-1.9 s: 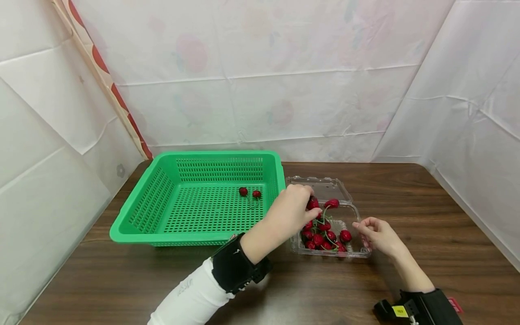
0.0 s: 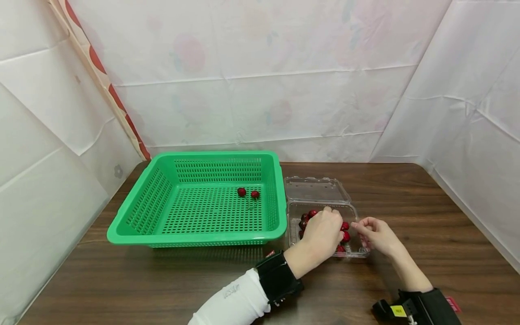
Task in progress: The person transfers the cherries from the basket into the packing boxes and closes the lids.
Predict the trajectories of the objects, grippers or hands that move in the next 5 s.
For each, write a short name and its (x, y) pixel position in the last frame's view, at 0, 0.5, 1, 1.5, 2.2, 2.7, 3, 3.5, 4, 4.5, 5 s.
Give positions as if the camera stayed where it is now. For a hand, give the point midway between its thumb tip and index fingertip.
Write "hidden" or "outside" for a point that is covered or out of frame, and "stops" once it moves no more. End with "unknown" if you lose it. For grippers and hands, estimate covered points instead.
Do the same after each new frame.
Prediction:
left hand: (334, 231) (334, 234) (333, 232) (334, 236) (334, 231) (324, 226) (315, 224) (299, 219) (284, 213) (265, 202) (258, 193)

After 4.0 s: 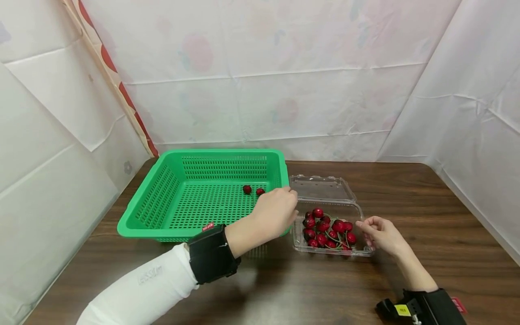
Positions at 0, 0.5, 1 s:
left hand: (289, 211) (270, 200) (263, 190)

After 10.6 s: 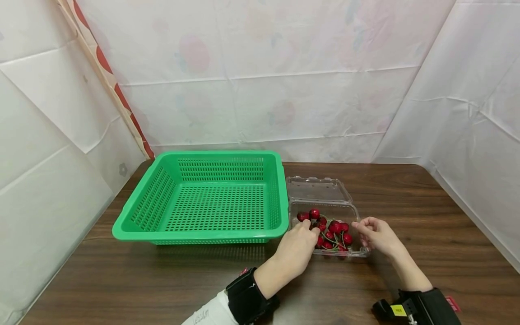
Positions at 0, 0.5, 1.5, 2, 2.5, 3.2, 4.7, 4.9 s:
clear plastic clamshell box: (327, 220) (327, 220) (328, 220) (329, 223) (333, 229) (337, 234) stops
left hand: (307, 240) (308, 242) (306, 245) (291, 261) (298, 259) (301, 260) unknown
right hand: (350, 228) (350, 228) (351, 229) (355, 231) (362, 238) (366, 245) (354, 205) (353, 204)

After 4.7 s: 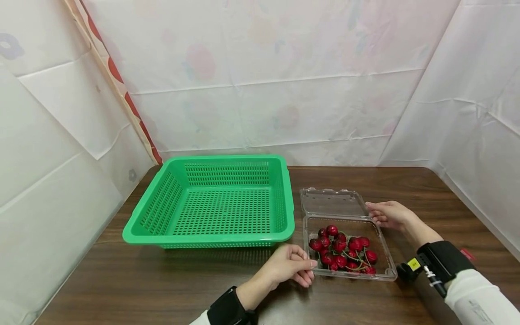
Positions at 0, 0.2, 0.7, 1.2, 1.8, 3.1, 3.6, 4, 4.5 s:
right hand: (361, 208) (359, 206) (361, 201) (366, 197) (379, 213) (383, 241) (380, 241) (391, 251) (393, 268)

